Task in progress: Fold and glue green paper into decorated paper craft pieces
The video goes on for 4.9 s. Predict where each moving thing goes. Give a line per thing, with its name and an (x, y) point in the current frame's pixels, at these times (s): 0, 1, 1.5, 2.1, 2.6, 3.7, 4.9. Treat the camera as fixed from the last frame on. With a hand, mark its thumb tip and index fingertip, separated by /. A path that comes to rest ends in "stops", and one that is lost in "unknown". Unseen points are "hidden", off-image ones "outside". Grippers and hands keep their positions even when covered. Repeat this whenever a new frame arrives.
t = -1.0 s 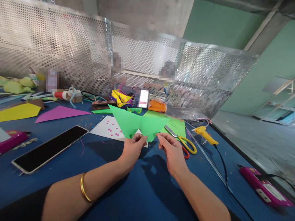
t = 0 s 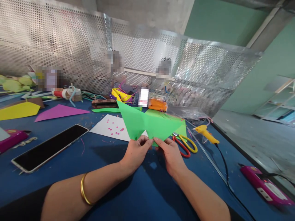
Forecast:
folded green paper butterfly shape: (147, 123) (150, 124) (151, 125) (152, 124) (147, 126) (147, 129) (153, 125)
left hand: (155, 139)/(149, 148) (159, 146)/(155, 153) (160, 143)/(157, 153) (159, 140)/(154, 149) (154, 137)/(146, 137) (153, 136)/(148, 140) (160, 140)/(153, 148)
right hand: (153, 138)/(155, 141) (155, 139)/(155, 140) (156, 138)/(158, 141) (156, 138)/(157, 137) (158, 135)/(157, 145) (152, 142)/(153, 135) (156, 139)/(156, 138)

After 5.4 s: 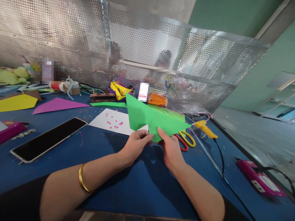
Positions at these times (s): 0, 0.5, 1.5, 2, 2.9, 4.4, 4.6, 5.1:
folded green paper butterfly shape: (150, 118) (150, 120) (154, 118) (151, 112) (169, 114) (144, 130) (145, 131) (142, 131)
left hand: (157, 135)/(152, 143) (158, 137)/(152, 146) (148, 125)/(146, 129) (143, 121)/(143, 124) (147, 133)/(150, 126) (151, 131)/(149, 129) stops
right hand: (157, 129)/(157, 135) (155, 133)/(156, 133) (158, 130)/(158, 130) (158, 126)/(158, 134) (163, 126)/(163, 129) (158, 133)/(157, 133) (157, 136)/(158, 133) (180, 122)/(178, 121)

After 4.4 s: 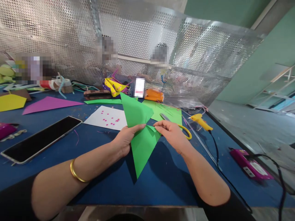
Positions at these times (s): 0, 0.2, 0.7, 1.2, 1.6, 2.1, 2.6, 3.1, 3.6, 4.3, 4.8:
folded green paper butterfly shape: (140, 126) (141, 126) (138, 127) (139, 127) (140, 127) (135, 119) (132, 120) stops
yellow hot glue gun: (200, 121) (200, 121) (200, 121) (198, 118) (198, 119) (189, 115) (158, 133) stops
left hand: (147, 126)/(145, 125) (147, 127)/(146, 127) (146, 128)/(145, 126) (147, 129)/(147, 127) (148, 128)/(148, 127) (141, 120)/(138, 115) (137, 120)/(138, 116) stops
right hand: (154, 128)/(153, 127) (153, 131)/(154, 128) (176, 116)/(173, 115) (196, 121)/(200, 120) (198, 124)/(201, 119) (179, 119)/(179, 117) (162, 135)/(162, 135) (162, 134)/(162, 137) stops

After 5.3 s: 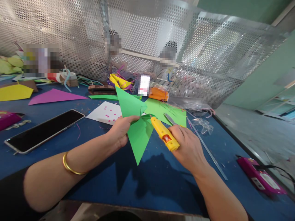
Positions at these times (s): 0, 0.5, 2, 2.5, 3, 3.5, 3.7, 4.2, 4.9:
folded green paper butterfly shape: (135, 118) (135, 119) (137, 121) (138, 122) (141, 125) (145, 128) stops
yellow hot glue gun: (165, 134) (165, 133) (187, 120) (206, 119) (207, 121) (209, 123) stops
left hand: (140, 119)/(141, 115) (140, 120)/(142, 116) (143, 122)/(144, 117) (145, 123)/(144, 119) (146, 126)/(147, 123) (153, 128)/(152, 127) (154, 129)/(152, 128) (156, 131)/(152, 126) (156, 129)/(151, 124)
right hand: (165, 135)/(168, 138) (166, 135)/(169, 136) (179, 122)/(178, 124) (203, 115)/(205, 113) (189, 114)/(188, 117) (161, 132)/(162, 137) (161, 136)/(162, 139) (158, 136)/(159, 139) (156, 138)/(158, 138)

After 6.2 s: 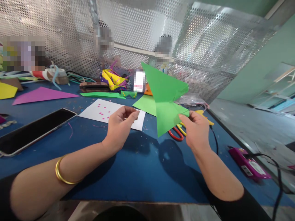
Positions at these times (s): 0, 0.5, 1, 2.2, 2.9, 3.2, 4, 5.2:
folded green paper butterfly shape: (165, 102) (142, 118) (138, 124) (140, 130) (142, 137) (151, 119) (158, 114) (157, 118)
left hand: (139, 111)/(136, 114) (151, 119)/(149, 118) (149, 123)/(145, 120) (151, 132)/(149, 129) (152, 139)/(151, 135) (143, 111)/(146, 122) (157, 132)/(153, 131) (156, 131)/(153, 128)
right hand: (179, 115)/(180, 115) (160, 127)/(161, 129) (151, 134)/(156, 136) (149, 134)/(155, 141) (148, 142)/(152, 146) (157, 128)/(160, 131) (156, 126)/(158, 132) (154, 128)/(156, 133)

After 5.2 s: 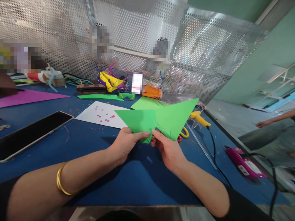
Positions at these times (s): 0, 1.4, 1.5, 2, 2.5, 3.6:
folded green paper butterfly shape: (155, 120) (152, 117) (152, 117) (153, 118) (154, 117) (153, 112)
left hand: (154, 133)/(151, 130) (150, 129)/(148, 129) (151, 129)/(147, 132) (153, 129)/(148, 132) (152, 125)/(150, 129) (150, 127)/(145, 134)
right hand: (152, 131)/(155, 135) (157, 125)/(155, 129) (157, 126)/(154, 129) (157, 126)/(157, 130) (160, 123)/(157, 127) (161, 123)/(157, 128)

